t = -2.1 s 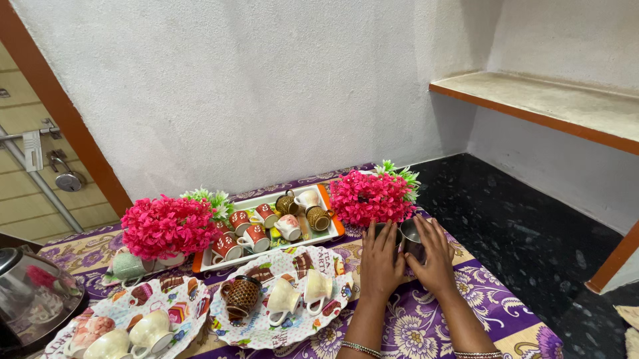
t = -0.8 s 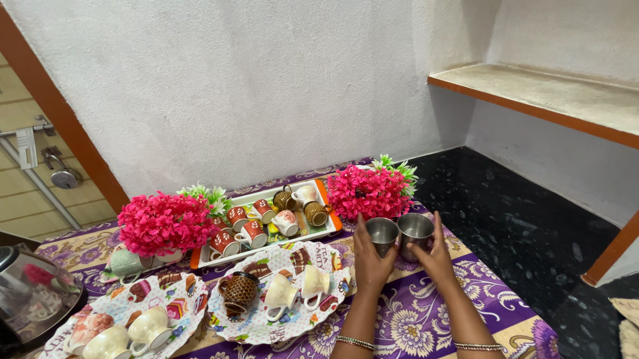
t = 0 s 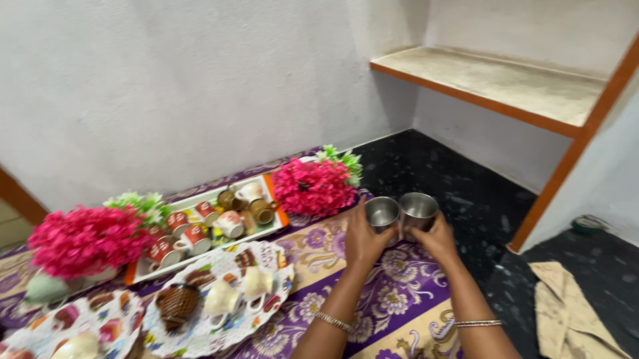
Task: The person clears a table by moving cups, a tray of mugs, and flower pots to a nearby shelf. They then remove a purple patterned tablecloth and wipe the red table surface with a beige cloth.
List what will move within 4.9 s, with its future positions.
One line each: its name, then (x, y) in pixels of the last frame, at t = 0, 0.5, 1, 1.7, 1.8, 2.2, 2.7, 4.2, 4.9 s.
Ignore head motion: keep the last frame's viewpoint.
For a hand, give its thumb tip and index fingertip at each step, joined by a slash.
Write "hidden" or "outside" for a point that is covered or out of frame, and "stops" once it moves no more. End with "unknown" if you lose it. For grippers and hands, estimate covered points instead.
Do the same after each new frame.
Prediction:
steel tumbler: (381, 214) (447, 225) (444, 232) stops
steel tumbler: (417, 212) (484, 230) stops
pot of pink artificial flowers: (315, 185) (315, 185) (315, 185) (320, 180) (322, 177) (370, 152) (471, 171) stops
patterned plate with one brown and two cream cups: (219, 298) (219, 298) (219, 298) (219, 298) (219, 298) (219, 298) (219, 298) (219, 298) (254, 303)
left hand: (397, 227)/(360, 196) (459, 240)/(429, 205) (424, 213)/(401, 177) (329, 198)/(319, 185) (332, 191)/(324, 180) (373, 145)/(367, 144) (460, 154)/(452, 150) (262, 268)/(238, 249) (185, 340)/(150, 327)
right hand: (410, 229)/(425, 209) (467, 242)/(493, 233) (486, 243)/(503, 234) (342, 185)/(346, 185) (346, 179)/(349, 178) (397, 146)/(394, 143) (487, 149)/(487, 145) (296, 264)/(298, 255) (314, 283)/(314, 267)

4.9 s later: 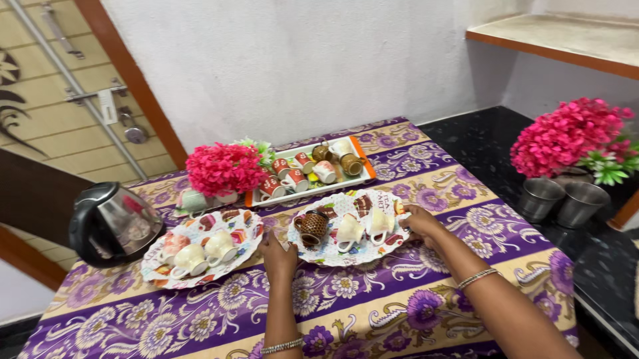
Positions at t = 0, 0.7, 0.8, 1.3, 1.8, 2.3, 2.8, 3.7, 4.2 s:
patterned plate with one brown and two cream cups: (349, 227) (570, 259) (634, 271) outside outside outside outside stops
left hand: (295, 246)/(270, 231) (490, 244)/(484, 234) (539, 241)/(537, 237) outside outside outside (620, 244)/(604, 220) (283, 195)/(257, 185) (284, 195)/(263, 186)
right hand: (399, 222)/(399, 211) outside outside outside outside outside outside (368, 173)/(375, 168) (372, 173)/(376, 169)

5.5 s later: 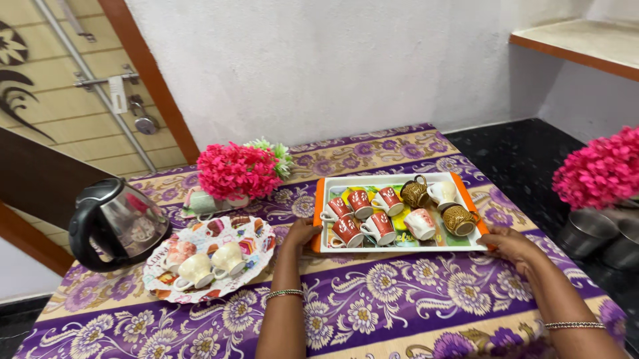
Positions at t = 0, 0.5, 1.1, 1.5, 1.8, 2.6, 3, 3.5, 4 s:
orange-handled tray of mugs: (399, 212) (448, 238) (614, 324) outside outside outside outside outside outside
left hand: (322, 227)/(323, 224) (358, 241)/(359, 238) (480, 290)/(477, 285) (565, 346)/(550, 332) outside outside outside outside outside
right hand: (474, 238)/(476, 233) (544, 284)/(540, 280) outside outside outside outside outside outside outside

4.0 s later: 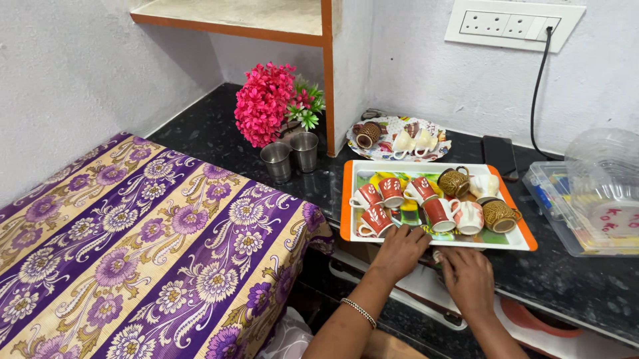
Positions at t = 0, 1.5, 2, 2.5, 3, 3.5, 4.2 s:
beige cloth: (439, 256) (361, 154) (326, 176) (325, 181) stops
patterned plate with one pink and two cream cups: outside outside outside outside outside outside (88, 284)
left hand: (418, 245)/(426, 238) (356, 235)/(344, 217) (364, 237)/(355, 216) (128, 297)/(101, 281) outside outside (30, 348)/(24, 342)
right hand: (442, 260)/(443, 249) (399, 128)/(398, 119) (324, 177)/(319, 174) (149, 239)/(147, 235) outside outside (148, 247)/(148, 242)

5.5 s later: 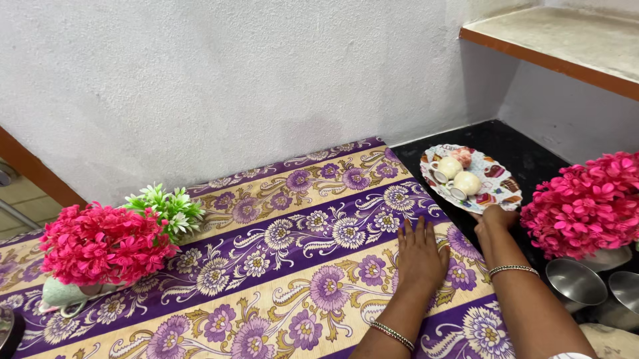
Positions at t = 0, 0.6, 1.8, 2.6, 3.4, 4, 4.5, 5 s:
patterned plate with one pink and two cream cups: (469, 178) (474, 179) hidden hidden hidden (482, 186) stops
small floral tray with two green mugs: (82, 293) (82, 293) (82, 293) (79, 291) (119, 326) (168, 332) (193, 324) (297, 296)
left hand: (447, 246)/(426, 222) (450, 247)/(429, 223) (107, 327)/(86, 315) (79, 339)/(53, 329) (76, 339)/(57, 332) (109, 343)/(103, 344) (133, 354)/(130, 345) (242, 307)/(243, 298)
right hand: (492, 205)/(502, 195) (486, 205)/(498, 203) (151, 319)/(150, 304) (107, 314)/(104, 295) outside/(123, 353) (213, 330)/(216, 317) (237, 320)/(242, 304) (340, 301)/(341, 286)

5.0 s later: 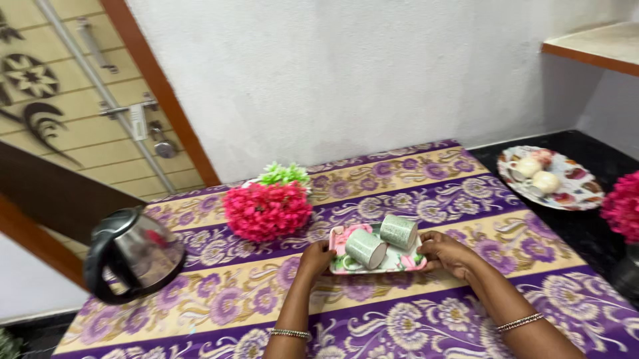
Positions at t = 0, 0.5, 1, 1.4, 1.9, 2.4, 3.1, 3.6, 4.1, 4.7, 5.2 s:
patterned plate with one pink and two cream cups: (549, 177) (549, 177) (549, 177) (538, 164) (578, 154) stops
small floral tray with two green mugs: (378, 248) (457, 224) (470, 210) (473, 206) (479, 206) (471, 206) (476, 202) (510, 170) (510, 172) (498, 166) (494, 161)
left hand: (335, 251)/(334, 247) (410, 221)/(406, 221) (424, 205)/(420, 204) (428, 199)/(424, 203) (430, 197)/(426, 201) (424, 201)/(422, 204) (427, 198)/(426, 195) (453, 208)/(445, 194) stops
right hand: (418, 249)/(417, 241) (500, 228)/(498, 223) (525, 199)/(518, 203) (546, 179)/(548, 177) (533, 166)/(533, 165) (511, 188)/(506, 188) (513, 210)/(514, 197) (534, 183)/(540, 175) (522, 183)/(540, 177) (509, 179)/(515, 173) (513, 176)/(514, 171)

